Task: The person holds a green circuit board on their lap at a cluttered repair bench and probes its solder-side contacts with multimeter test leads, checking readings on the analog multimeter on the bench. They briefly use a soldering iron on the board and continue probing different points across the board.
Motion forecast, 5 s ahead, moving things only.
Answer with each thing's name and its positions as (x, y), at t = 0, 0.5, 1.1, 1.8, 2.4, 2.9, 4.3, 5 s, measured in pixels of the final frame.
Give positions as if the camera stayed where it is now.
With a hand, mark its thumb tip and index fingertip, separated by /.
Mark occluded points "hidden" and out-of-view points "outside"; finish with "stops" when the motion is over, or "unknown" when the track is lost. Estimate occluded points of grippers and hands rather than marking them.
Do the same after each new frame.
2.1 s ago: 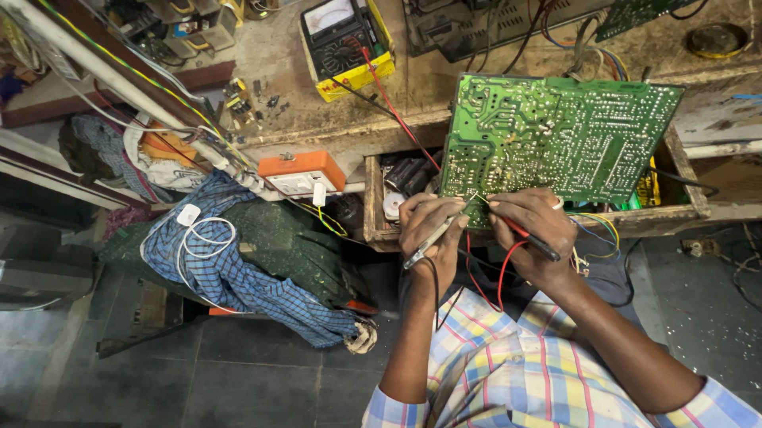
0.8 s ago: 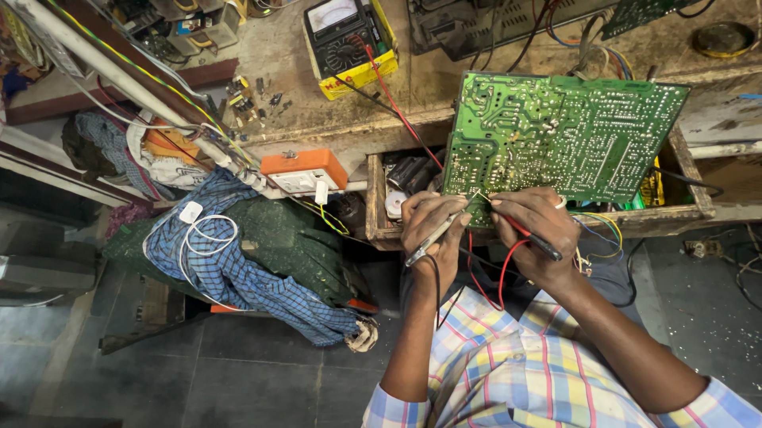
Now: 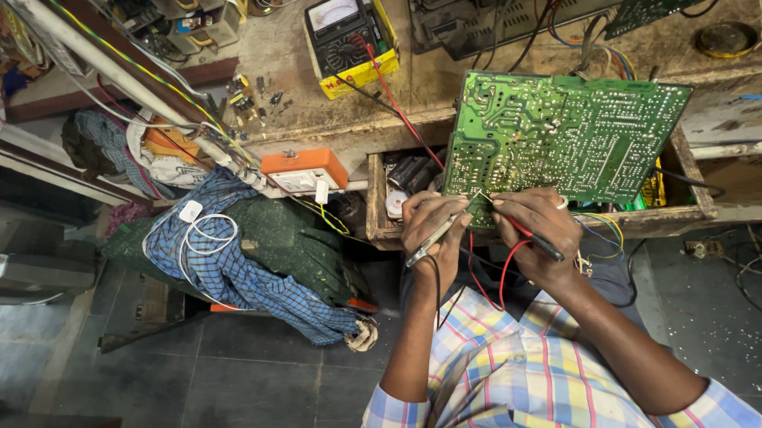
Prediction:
grey test probe with black lead: (437, 234) (430, 236) (425, 237) (421, 236) (418, 234) (418, 233) (415, 234) (319, 93)
red test probe with red lead: (529, 234) (532, 233) (527, 232) (523, 231) (520, 230) (517, 226) (517, 223) (528, 220)
left hand: (472, 214)/(464, 203) (463, 215)/(457, 205) (457, 217)/(452, 207) (453, 217)/(448, 206) (448, 217)/(444, 202) (447, 216)/(443, 202) (444, 215)/(440, 202) (339, 66)/(319, 58)

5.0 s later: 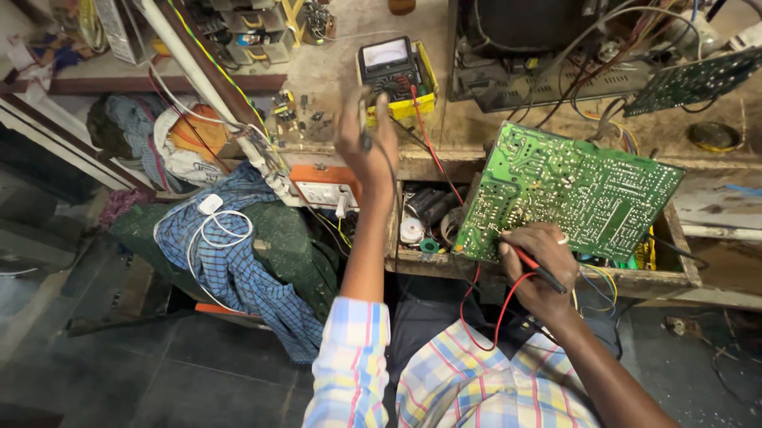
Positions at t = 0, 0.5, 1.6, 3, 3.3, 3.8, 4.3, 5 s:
grey test probe with black lead: (363, 121) (396, 98) (390, 101) (417, 245) (417, 245) (418, 239) (422, 243) (423, 249)
red test probe with red lead: (532, 264) (536, 267) (531, 267) (515, 256) (518, 256) (524, 259) (520, 261) (531, 269)
left hand: (386, 103)/(369, 92) (403, 79)/(392, 72) (396, 77)/(390, 59) (454, 223)/(441, 210) (449, 222)/(440, 209) (441, 222)/(432, 202) (446, 230)/(442, 217) (451, 237)/(446, 225)
right hand: (505, 243)/(508, 237) (506, 244)/(510, 240) (503, 247)/(507, 240) (488, 236)/(493, 227) (492, 234)/(497, 225) (494, 239)/(497, 232) (494, 241)/(497, 233) (503, 244)/(507, 236)

